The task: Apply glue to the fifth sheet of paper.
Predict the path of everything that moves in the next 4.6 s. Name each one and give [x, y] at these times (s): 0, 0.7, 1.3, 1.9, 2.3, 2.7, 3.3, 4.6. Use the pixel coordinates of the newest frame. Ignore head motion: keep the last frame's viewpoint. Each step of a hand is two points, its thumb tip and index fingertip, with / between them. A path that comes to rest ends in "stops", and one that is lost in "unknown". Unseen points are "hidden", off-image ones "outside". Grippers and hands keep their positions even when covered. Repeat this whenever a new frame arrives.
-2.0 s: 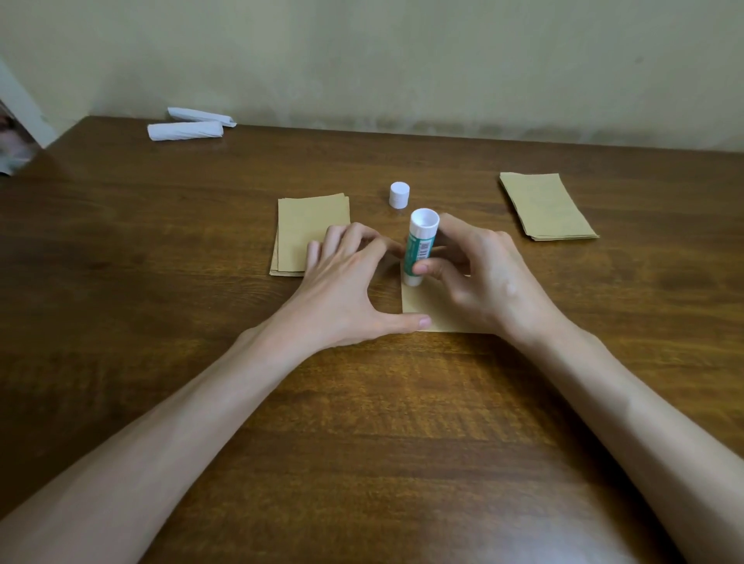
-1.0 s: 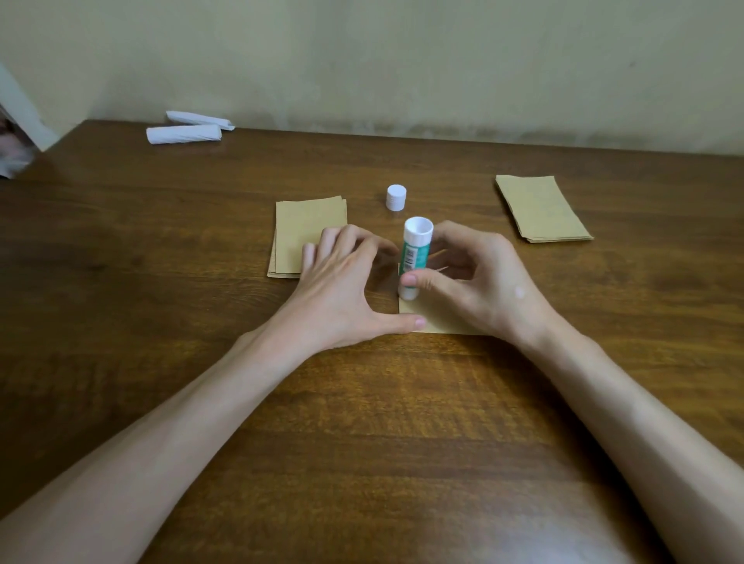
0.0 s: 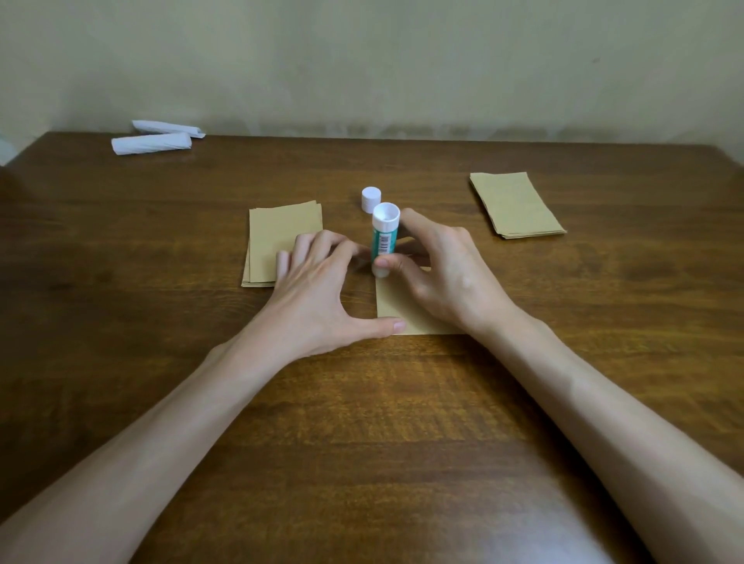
green and white glue stick: [385, 238] [392, 248] [382, 254] [382, 233] [419, 202] [397, 252] [397, 238] [407, 259]
single brown paper sheet: [414, 306] [414, 301] [413, 306] [407, 301] [423, 294] [418, 303] [413, 298] [422, 302]
left hand: [406, 323]/[368, 257] [402, 317]/[372, 253] [402, 316]/[373, 254] [400, 315]/[367, 247] [400, 319]/[373, 245] [401, 317]/[383, 267] stops
right hand: [380, 256]/[387, 241] [383, 268]/[384, 247] [373, 278]/[377, 252] [380, 251]/[386, 240] [402, 221]/[416, 208] [388, 275]/[391, 253] [392, 256]/[400, 248] [407, 281]/[395, 259]

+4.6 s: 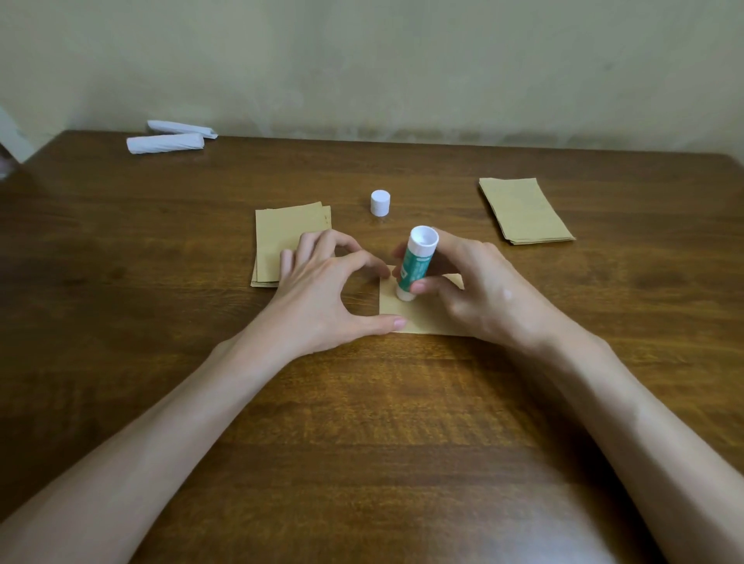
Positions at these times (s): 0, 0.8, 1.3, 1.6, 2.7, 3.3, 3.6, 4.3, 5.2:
green and white glue stick: [415, 263] [419, 242] [464, 207] [414, 254] [429, 232] [410, 248] [404, 254] [448, 206] [420, 248]
left hand: [406, 321]/[389, 271] [406, 324]/[391, 275] [406, 323]/[391, 275] [403, 318]/[386, 273] [402, 319]/[386, 274] [403, 318]/[386, 270] [401, 318]/[383, 259] [402, 321]/[383, 269] [404, 311]/[415, 305]
right hand: [415, 285]/[404, 263] [418, 264]/[418, 247] [442, 226]/[452, 211] [404, 276]/[407, 257] [424, 254]/[428, 241] [397, 270]/[404, 252] [399, 277]/[398, 263] [430, 224]/[440, 214] [404, 270]/[419, 252]

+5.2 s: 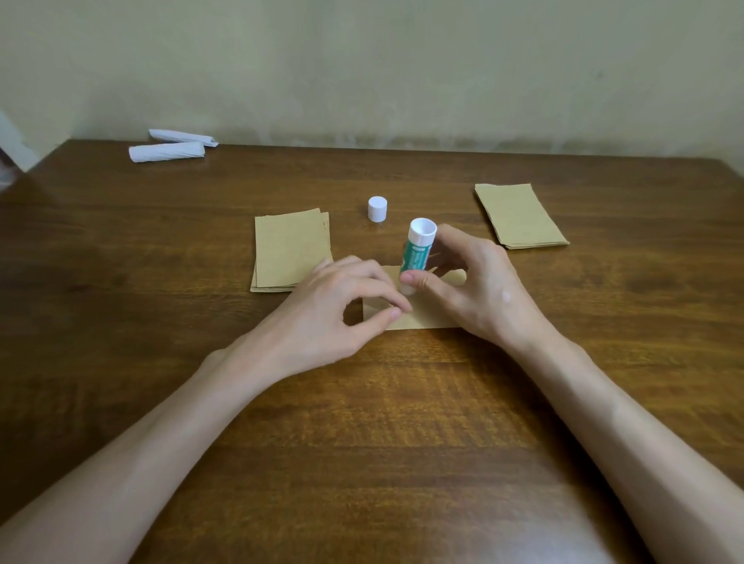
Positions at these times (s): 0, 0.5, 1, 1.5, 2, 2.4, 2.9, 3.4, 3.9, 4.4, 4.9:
green and white glue stick: [416, 254] [416, 244] [418, 248] [415, 234] [423, 224] [419, 243] [423, 250] [424, 242] [426, 230] [417, 243] [404, 235]
single brown paper sheet: [422, 302] [421, 291] [413, 288] [414, 283] [416, 284] [421, 288] [417, 290] [416, 286] [416, 284] [418, 286] [412, 284]
left hand: [400, 315]/[412, 309] [416, 335]/[428, 310] [415, 340]/[434, 310] [412, 337]/[434, 309] [414, 343]/[434, 310] [413, 342]/[430, 308] stops
right hand: [401, 275]/[415, 257] [401, 264]/[413, 244] [420, 266]/[421, 249] [417, 251]/[419, 233] [419, 240]/[425, 221] [407, 266]/[415, 239] [418, 267]/[415, 249] [426, 260]/[424, 244] [425, 245]/[428, 231] [409, 259]/[413, 242] [405, 251]/[400, 235]

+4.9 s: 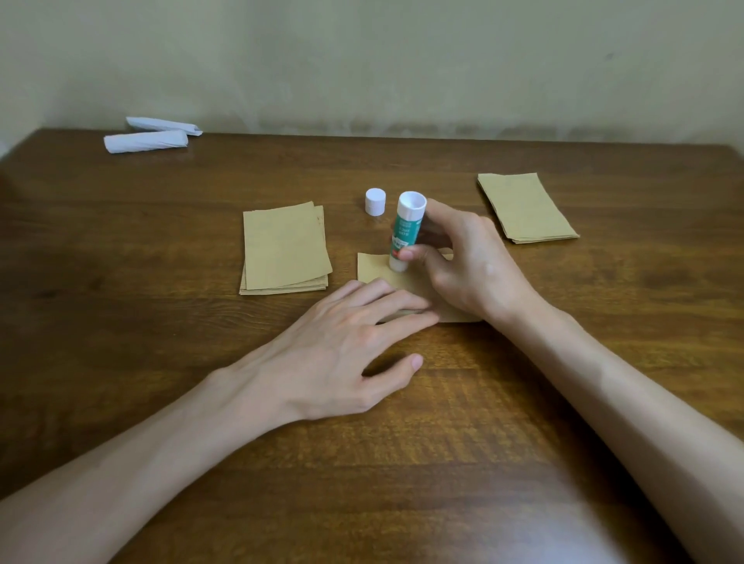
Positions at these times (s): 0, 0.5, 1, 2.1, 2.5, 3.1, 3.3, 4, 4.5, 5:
green and white glue stick: [406, 230] [409, 220] [393, 228] [429, 241] [429, 246] [428, 227] [430, 222] [420, 241] [419, 221] [444, 238]
right hand: [406, 248]/[401, 230] [398, 241]/[399, 221] [389, 246]/[389, 227] [414, 261]/[421, 242] [431, 262]/[420, 246] [431, 242]/[427, 226] [431, 237]/[430, 220] [421, 256]/[420, 243] [419, 238]/[418, 220] [438, 253]/[437, 238]

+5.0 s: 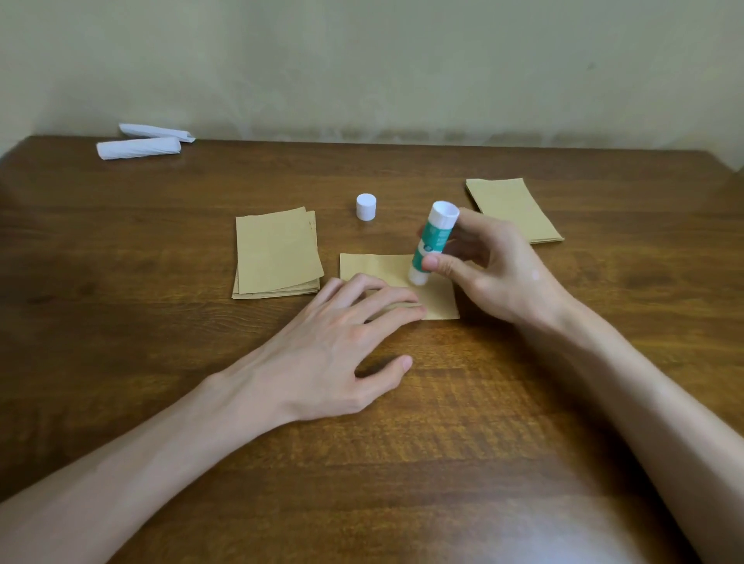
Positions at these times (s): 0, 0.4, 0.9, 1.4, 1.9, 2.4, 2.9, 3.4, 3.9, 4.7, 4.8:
green and white glue stick: [432, 242] [428, 247] [435, 240] [441, 223] [427, 250] [422, 230] [448, 228] [444, 248] [438, 228] [441, 245] [442, 244]
right hand: [427, 257]/[426, 242] [420, 267]/[418, 245] [431, 261]/[434, 244] [431, 240]/[437, 224] [417, 273]/[422, 251] [420, 250]/[419, 229] [434, 246]/[442, 224] [441, 269]/[436, 249] [434, 248]/[438, 228] [435, 265]/[437, 232] [429, 266]/[435, 240]

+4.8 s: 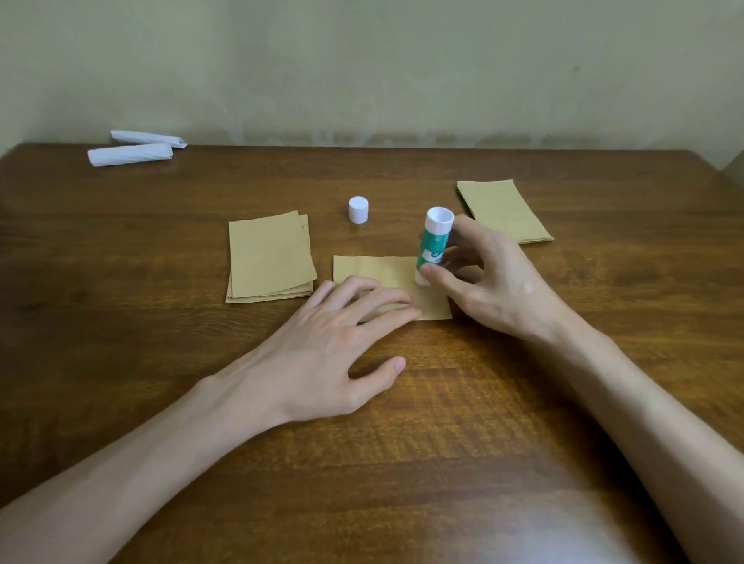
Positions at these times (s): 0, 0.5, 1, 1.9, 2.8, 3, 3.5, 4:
green and white glue stick: [432, 245] [445, 249] [445, 234] [439, 244] [439, 228] [477, 198] [412, 246] [442, 224]
right hand: [420, 267]/[426, 241] [441, 268]/[437, 243] [441, 254]/[446, 235] [427, 265]/[435, 238] [433, 246]/[433, 223] [456, 218]/[469, 198] [411, 266]/[411, 247] [432, 241]/[437, 226]

